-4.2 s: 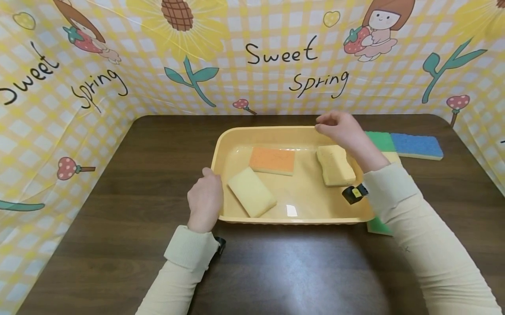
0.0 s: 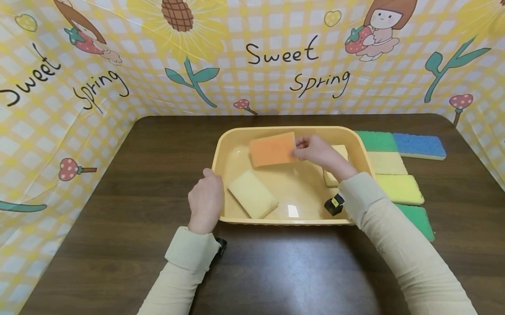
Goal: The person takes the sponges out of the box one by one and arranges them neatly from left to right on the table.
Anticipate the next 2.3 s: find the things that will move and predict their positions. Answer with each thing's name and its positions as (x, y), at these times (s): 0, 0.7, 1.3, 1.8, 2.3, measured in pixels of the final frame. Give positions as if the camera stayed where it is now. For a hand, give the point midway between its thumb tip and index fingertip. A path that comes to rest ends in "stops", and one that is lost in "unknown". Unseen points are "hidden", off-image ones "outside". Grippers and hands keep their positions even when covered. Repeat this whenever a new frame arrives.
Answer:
orange sponge: (273, 150) (288, 130) (319, 116) (349, 115) (379, 118)
right hand: (283, 151) (298, 129) (332, 113) (363, 112) (393, 112)

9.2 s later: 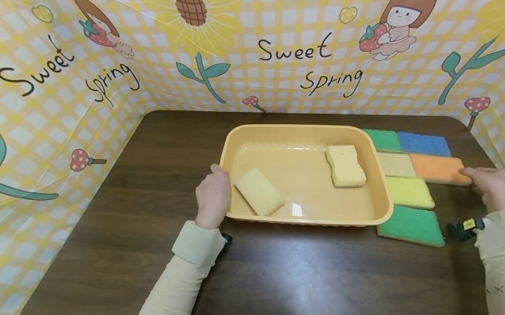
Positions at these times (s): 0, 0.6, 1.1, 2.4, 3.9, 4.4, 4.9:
right hand: (459, 167) (429, 134) (373, 131) (285, 182) (274, 202) (275, 204) (268, 200)

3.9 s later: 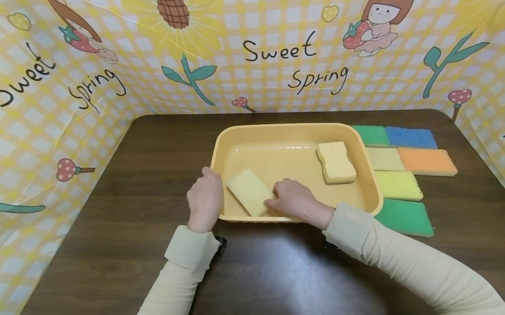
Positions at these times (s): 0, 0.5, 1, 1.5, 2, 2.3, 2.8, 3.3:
pale yellow rectangular sponge: (252, 192) (252, 189) (247, 188) (250, 189) (253, 190) (254, 183) (273, 170) (288, 165)
right hand: (266, 202) (266, 204) (260, 201) (259, 198) (262, 198) (265, 188) (282, 178) (299, 173)

